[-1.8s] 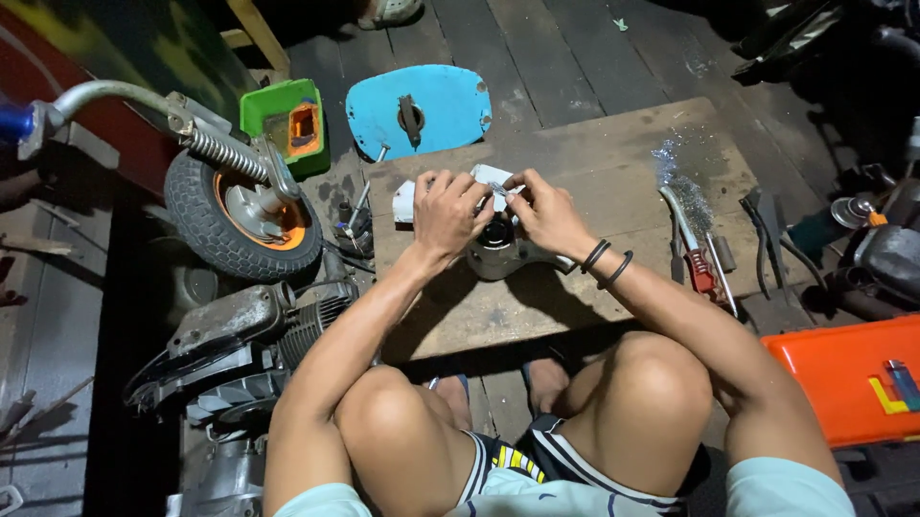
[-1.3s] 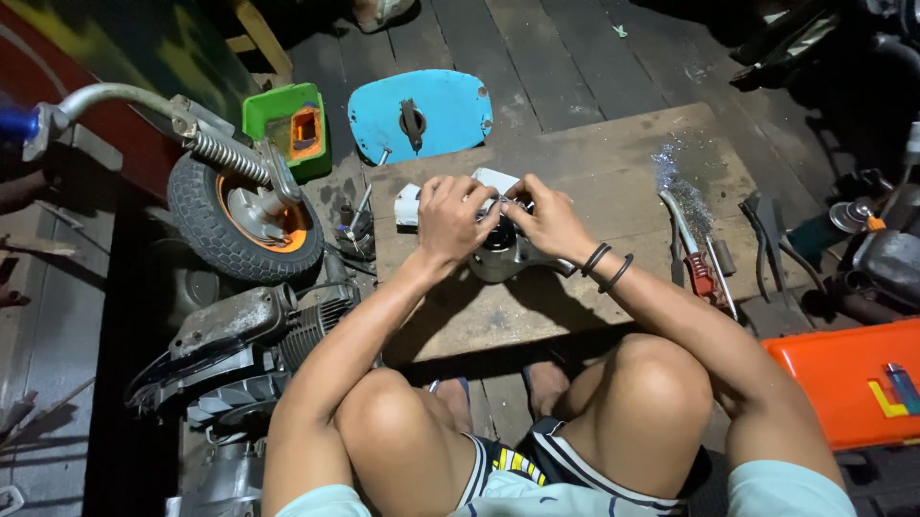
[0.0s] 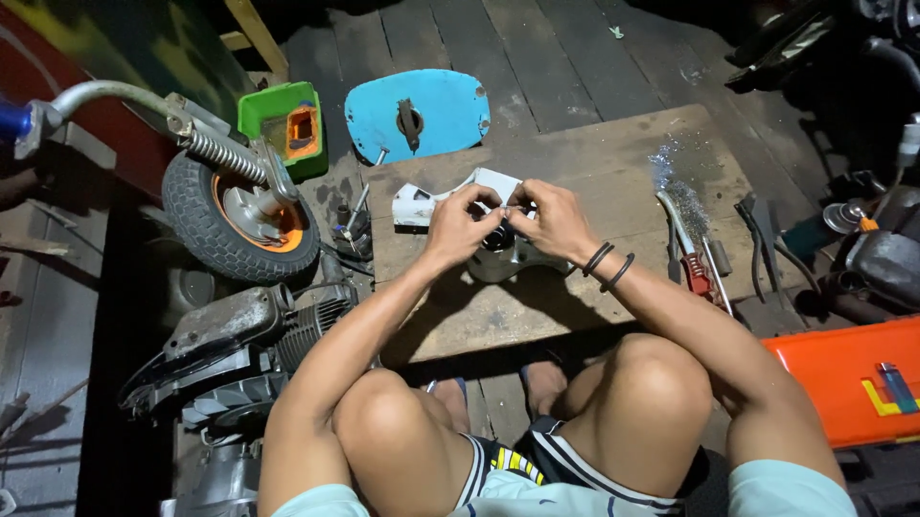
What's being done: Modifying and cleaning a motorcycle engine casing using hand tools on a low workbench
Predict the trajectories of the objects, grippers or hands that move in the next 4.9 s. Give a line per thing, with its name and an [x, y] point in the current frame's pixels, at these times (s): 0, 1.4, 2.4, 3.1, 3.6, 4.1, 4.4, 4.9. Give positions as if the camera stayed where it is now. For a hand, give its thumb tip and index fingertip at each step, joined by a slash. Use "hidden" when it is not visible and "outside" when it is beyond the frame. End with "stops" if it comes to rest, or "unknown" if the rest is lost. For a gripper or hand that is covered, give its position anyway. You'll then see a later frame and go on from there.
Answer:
small metal drill bit: [505, 208] [522, 206] [540, 221] [526, 234] hidden hidden hidden hidden
left hand: [501, 215]/[497, 202] [487, 203]/[486, 197] [494, 271]/[495, 213] stops
right hand: [509, 212]/[516, 206] [524, 209]/[528, 206] [547, 233]/[543, 221] [543, 249]/[537, 235] [536, 237]/[536, 229] [540, 221]/[537, 222] [537, 225]/[536, 228] [545, 195]/[554, 197]

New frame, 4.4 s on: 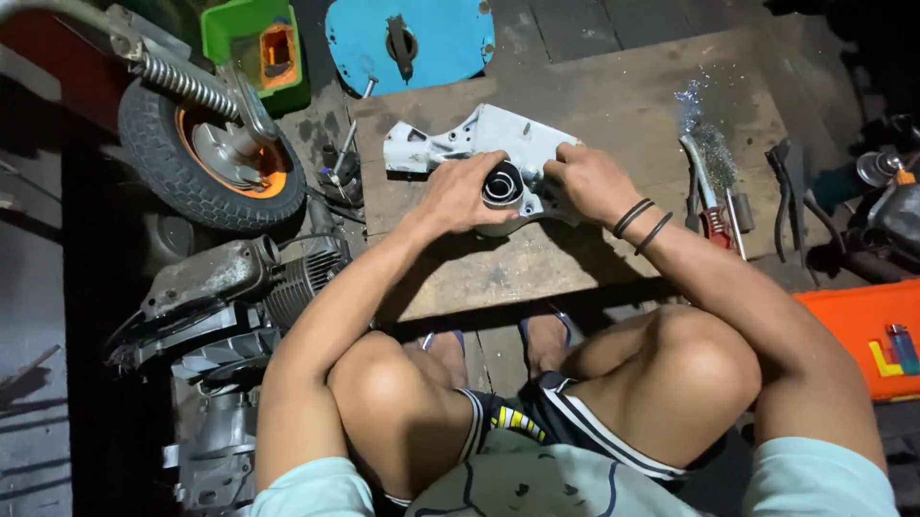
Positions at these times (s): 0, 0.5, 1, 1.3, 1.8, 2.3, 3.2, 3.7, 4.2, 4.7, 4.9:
small metal drill bit: hidden hidden hidden hidden hidden [602, 105] [552, 192] [553, 191] stops
right hand: [557, 171]/[555, 174] [569, 136]/[579, 139] [561, 143]/[573, 153] [576, 137]/[587, 143] [574, 148]/[570, 148] [608, 112]/[611, 110] [581, 196]/[566, 194] [579, 195]/[574, 191] [579, 197]/[569, 188] [580, 195]/[573, 194] [574, 192]/[570, 192]

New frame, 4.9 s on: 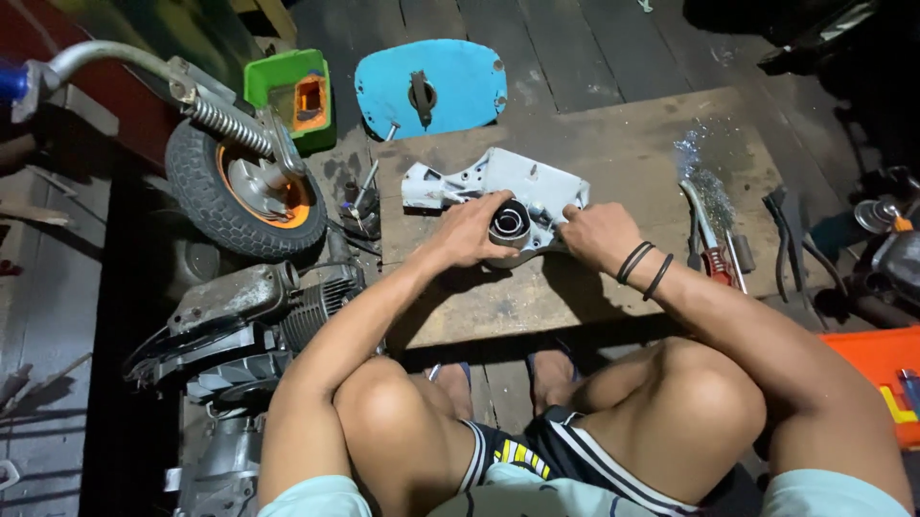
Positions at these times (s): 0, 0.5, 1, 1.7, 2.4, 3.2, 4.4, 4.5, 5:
small metal drill bit: [555, 223] [555, 208] [562, 157] [556, 193] [543, 213] hidden [632, 208] [641, 222] [641, 222]
left hand: [513, 255]/[510, 197] [512, 254]/[510, 196] [513, 253]/[509, 195] [513, 252]/[509, 195] [513, 255]/[511, 195] [510, 259]/[508, 201] [539, 215]/[519, 172] [537, 214]/[520, 168] [556, 191]/[521, 146]
right hand: [579, 229]/[575, 229] [567, 209]/[574, 203] [565, 163]/[574, 161] [566, 198]/[569, 192] [561, 222]/[556, 210] [556, 224]/[555, 212] [649, 210]/[661, 203] [675, 192]/[693, 184] [681, 275]/[728, 273]

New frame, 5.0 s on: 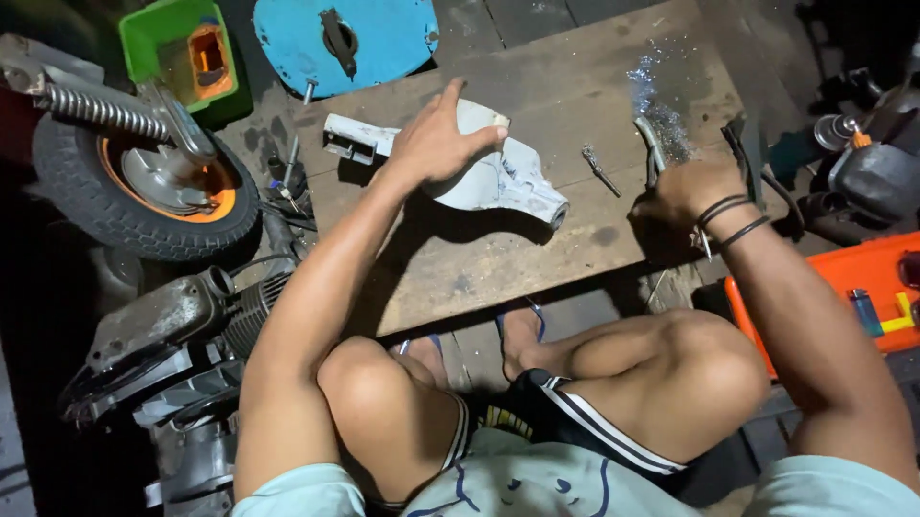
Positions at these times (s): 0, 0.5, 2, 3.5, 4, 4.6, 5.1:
white metal motorcycle casing: [460, 161] [448, 171] [448, 178] stops
dark metal hand file: [650, 175] [648, 174] [567, 197] [563, 123] [518, 109] [482, 121] [471, 131]
left hand: [502, 136]/[457, 80] [479, 151]/[446, 106] [483, 159]/[449, 118] [482, 174]/[453, 128] stops
right hand: [643, 209]/[691, 201] [662, 186]/[697, 190] [530, 190]/[520, 171] [518, 137]/[524, 136] [519, 142]/[539, 127] [497, 160]/[497, 146] [496, 170]/[499, 163]

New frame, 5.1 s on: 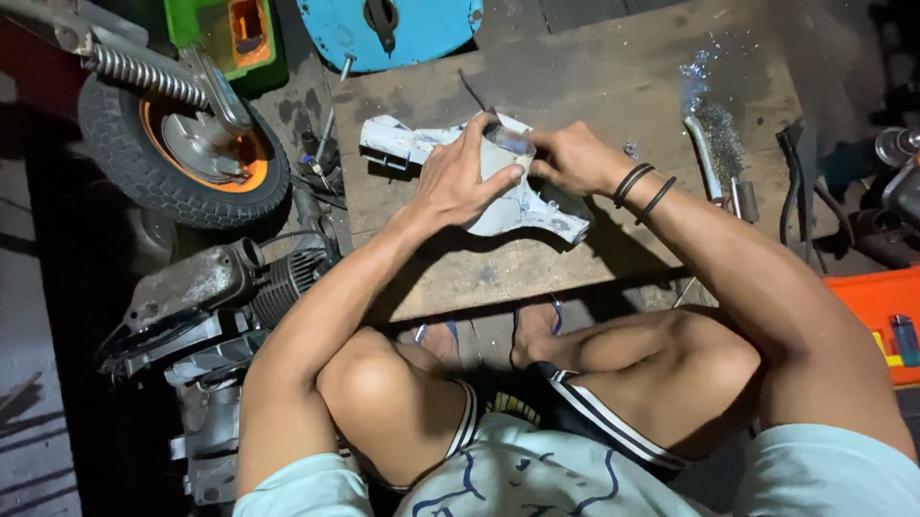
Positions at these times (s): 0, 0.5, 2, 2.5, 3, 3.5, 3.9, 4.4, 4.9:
dark metal hand file: [509, 125] [505, 128] [502, 122] [509, 121] [504, 126] [524, 121] [506, 128] [606, 116] [577, 181]
right hand: [529, 166]/[532, 159] [530, 169]/[531, 158] [529, 158]/[526, 149] [525, 164]/[540, 158] [533, 165]/[526, 150] [537, 160]/[539, 150] [529, 165]/[529, 146] [582, 128]/[584, 122] [548, 184]/[559, 174]

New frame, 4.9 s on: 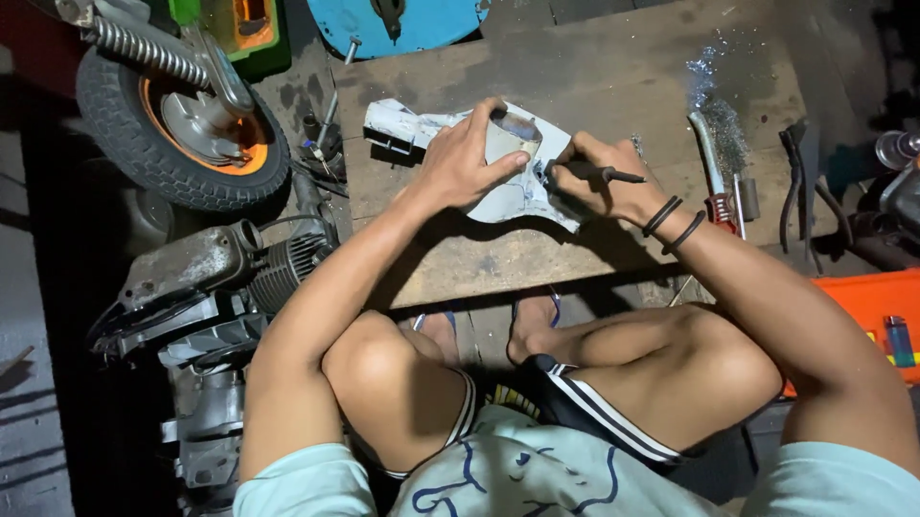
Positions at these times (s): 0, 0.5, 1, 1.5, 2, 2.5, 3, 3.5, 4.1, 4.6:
dark metal hand file: [588, 171] [573, 183] [578, 170] [600, 156] [636, 150] [597, 189] [579, 194] stops
right hand: [559, 173]/[569, 163] [553, 180]/[561, 178] [549, 168]/[564, 168] [557, 151]/[567, 151] [620, 135]/[607, 111] [565, 183]/[568, 178] [559, 190]/[554, 190] [559, 186]/[549, 193] [563, 187]/[553, 191] [565, 179]/[556, 188]

